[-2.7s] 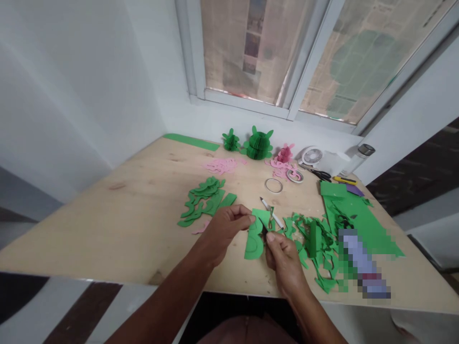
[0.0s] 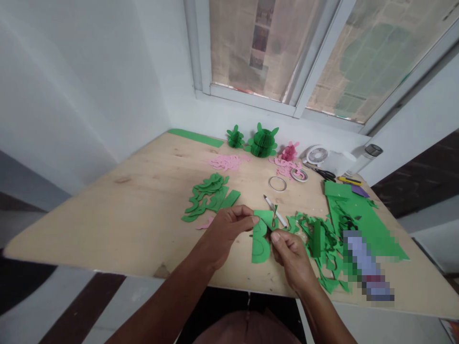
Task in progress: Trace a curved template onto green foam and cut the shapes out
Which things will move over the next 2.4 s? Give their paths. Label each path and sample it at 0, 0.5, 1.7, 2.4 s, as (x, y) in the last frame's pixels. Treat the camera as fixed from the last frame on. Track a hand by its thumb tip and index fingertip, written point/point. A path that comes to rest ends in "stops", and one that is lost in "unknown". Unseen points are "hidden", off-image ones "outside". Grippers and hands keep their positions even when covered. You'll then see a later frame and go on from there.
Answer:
right hand: (272, 234)/(276, 253) (271, 234)/(275, 254) (268, 233)/(257, 248) (268, 232)/(256, 240)

